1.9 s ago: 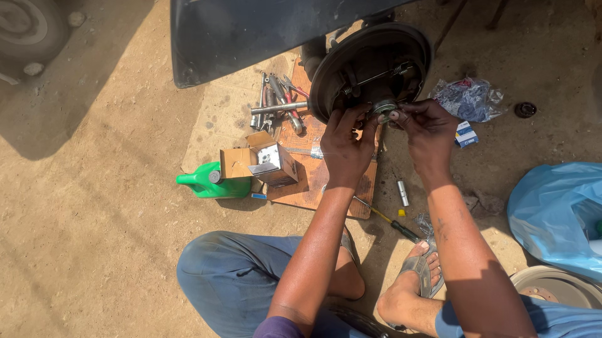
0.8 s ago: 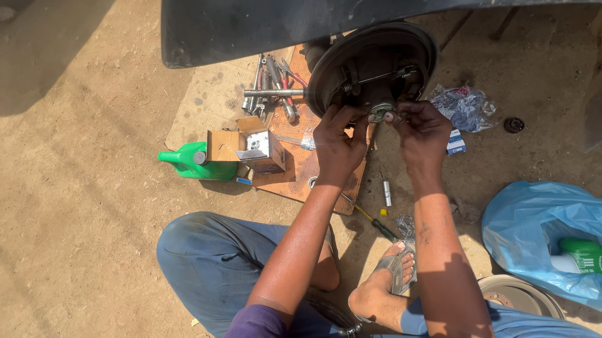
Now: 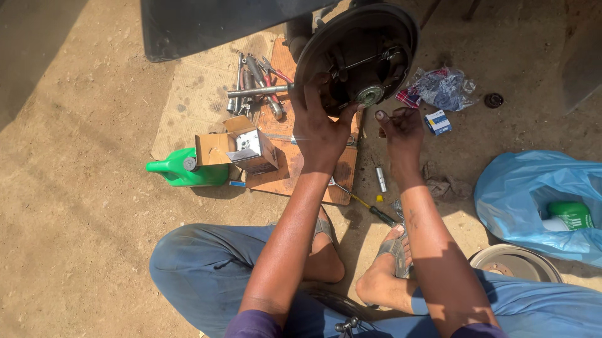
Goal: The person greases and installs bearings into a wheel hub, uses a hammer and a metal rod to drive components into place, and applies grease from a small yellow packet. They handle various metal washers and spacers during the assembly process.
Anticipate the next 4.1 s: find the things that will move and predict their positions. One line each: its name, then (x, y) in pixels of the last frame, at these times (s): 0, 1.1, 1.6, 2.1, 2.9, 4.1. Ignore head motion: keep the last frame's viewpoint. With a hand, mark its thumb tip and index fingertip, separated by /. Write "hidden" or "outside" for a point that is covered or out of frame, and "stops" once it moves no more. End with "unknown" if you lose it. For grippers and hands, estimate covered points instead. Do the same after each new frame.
brown cloth rag: (438, 182) (402, 142) (437, 153) (361, 154) (419, 178) (424, 163)
left hand: (350, 103)/(324, 78) (338, 127)/(365, 113) (324, 133)/(353, 122) (367, 153)/(367, 144) (420, 185)/(422, 188) (421, 168)/(424, 147)
right hand: (379, 112)/(395, 111) (430, 149)/(437, 128) (469, 147)/(471, 129) (370, 159)/(364, 158) (430, 163)/(420, 159) (444, 146)/(426, 141)

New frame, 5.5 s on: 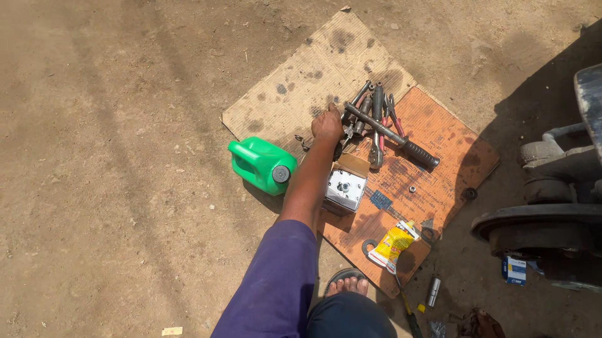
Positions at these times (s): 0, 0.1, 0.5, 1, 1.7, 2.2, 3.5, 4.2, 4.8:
brown cloth rag: hidden hidden (455, 304) (499, 313) outside outside outside outside outside
long metal rod with flanged end: (356, 100) (349, 109) (342, 173) (470, 311) outside outside outside outside outside
left hand: (339, 124)/(333, 111) (343, 125)/(335, 120) (349, 182)/(333, 185) outside outside outside outside outside outside

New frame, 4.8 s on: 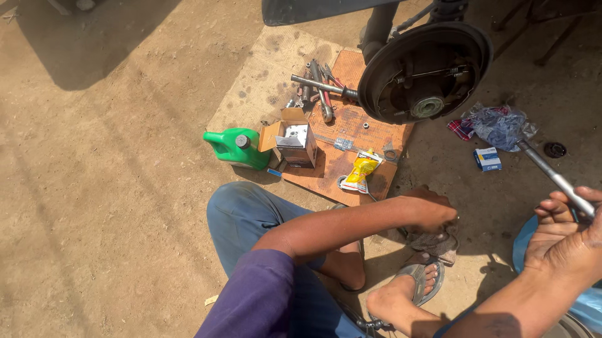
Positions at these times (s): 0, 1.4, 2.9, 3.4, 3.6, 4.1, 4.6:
brown cloth rag: (435, 245) hidden (438, 212) stops
long metal rod with flanged end: (563, 185) (483, 213) (443, 175) (443, 185) (467, 182) (457, 149) (450, 151)
left hand: (448, 226)/(457, 208) (409, 105)/(424, 27) (416, 107)/(431, 27) (402, 97)/(423, 25) (397, 97)/(417, 26) (401, 101)/(421, 30) (394, 100)/(418, 31)
right hand: (595, 204)/(577, 199) (470, 180)/(472, 176) (425, 134)/(430, 132) (486, 162)/(470, 171) (568, 224)/(512, 238) (503, 240)/(473, 235) (472, 240)/(463, 233)

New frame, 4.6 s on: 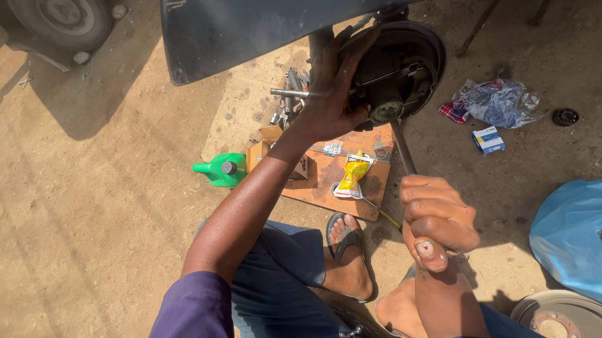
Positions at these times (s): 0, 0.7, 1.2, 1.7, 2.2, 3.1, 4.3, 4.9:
brown cloth rag: (431, 230) (431, 230) (431, 230) (431, 230) (431, 230) (431, 230) (431, 230) (444, 181)
long metal rod with flanged end: (410, 172) (420, 180) (398, 172) (377, 148) (414, 180) (423, 184) (403, 191) (379, 165)
left hand: (364, 107)/(367, 37) (358, 106)/(373, 41) (357, 105)/(365, 34) (359, 103)/(359, 38) (357, 119)/(365, 44) (357, 114)/(359, 40) (421, 176)/(422, 169) (396, 156)/(396, 154)
right hand: (431, 281)/(436, 263) (437, 273)/(442, 255) (433, 268)/(442, 254) (405, 229)/(419, 226) (441, 264)/(444, 255) (491, 264)/(484, 251) (456, 182)/(479, 164) (460, 180)/(467, 167)

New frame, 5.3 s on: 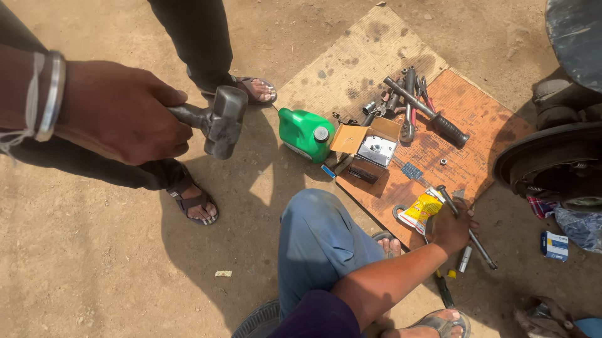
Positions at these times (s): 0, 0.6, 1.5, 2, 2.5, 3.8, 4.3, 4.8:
brown cloth rag: (543, 317) (461, 327) (483, 308) (486, 304) (495, 310) (493, 309) (540, 315) (522, 286)
long metal rod with flanged end: (468, 228) (473, 245) (549, 272) stops
small open cardboard box: (373, 152) (373, 152) (367, 159) (356, 181) (333, 165) (340, 174) stops
yellow grease packet: (422, 208) (422, 208) (422, 208) (422, 208) (422, 208) (446, 216) (424, 185) (419, 185)
left hand: (463, 212)/(462, 211) (473, 229)/(470, 227) (385, 193)/(394, 181) (377, 203)/(381, 186) (350, 186)/(355, 163) (431, 237)/(434, 191) (426, 213)/(433, 201) (464, 245)/(467, 241)
right hand: (501, 280)/(517, 272) (479, 278)/(485, 280) (498, 295)/(505, 298) (506, 287)/(512, 301) (525, 309)/(527, 303) (492, 303)/(500, 302) (555, 309)/(542, 299) (529, 286)/(523, 275)

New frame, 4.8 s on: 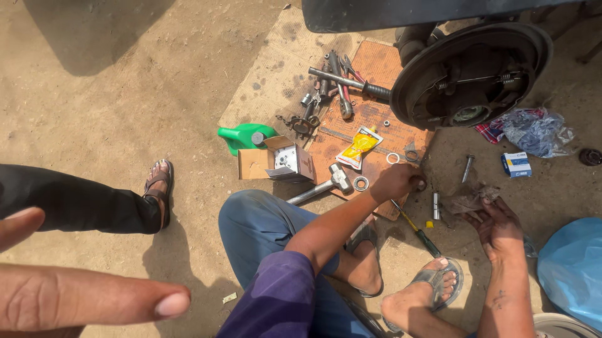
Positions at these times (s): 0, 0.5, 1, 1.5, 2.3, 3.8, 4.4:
brown cloth rag: (469, 202) (464, 210) (463, 204) (444, 209) (457, 210) (461, 198) (484, 206)
left hand: (419, 185)/(421, 181) (473, 197)/(466, 192) (462, 201)/(463, 185) (453, 192)/(433, 194) (460, 190)/(447, 201) (459, 188)/(459, 188) (455, 182)/(452, 189)
right hand: (481, 201)/(476, 193) (479, 190)/(475, 192) (469, 200)/(471, 200) (445, 206)/(444, 197) (466, 191)/(458, 189) (473, 188)/(468, 185) (512, 194)/(504, 191)

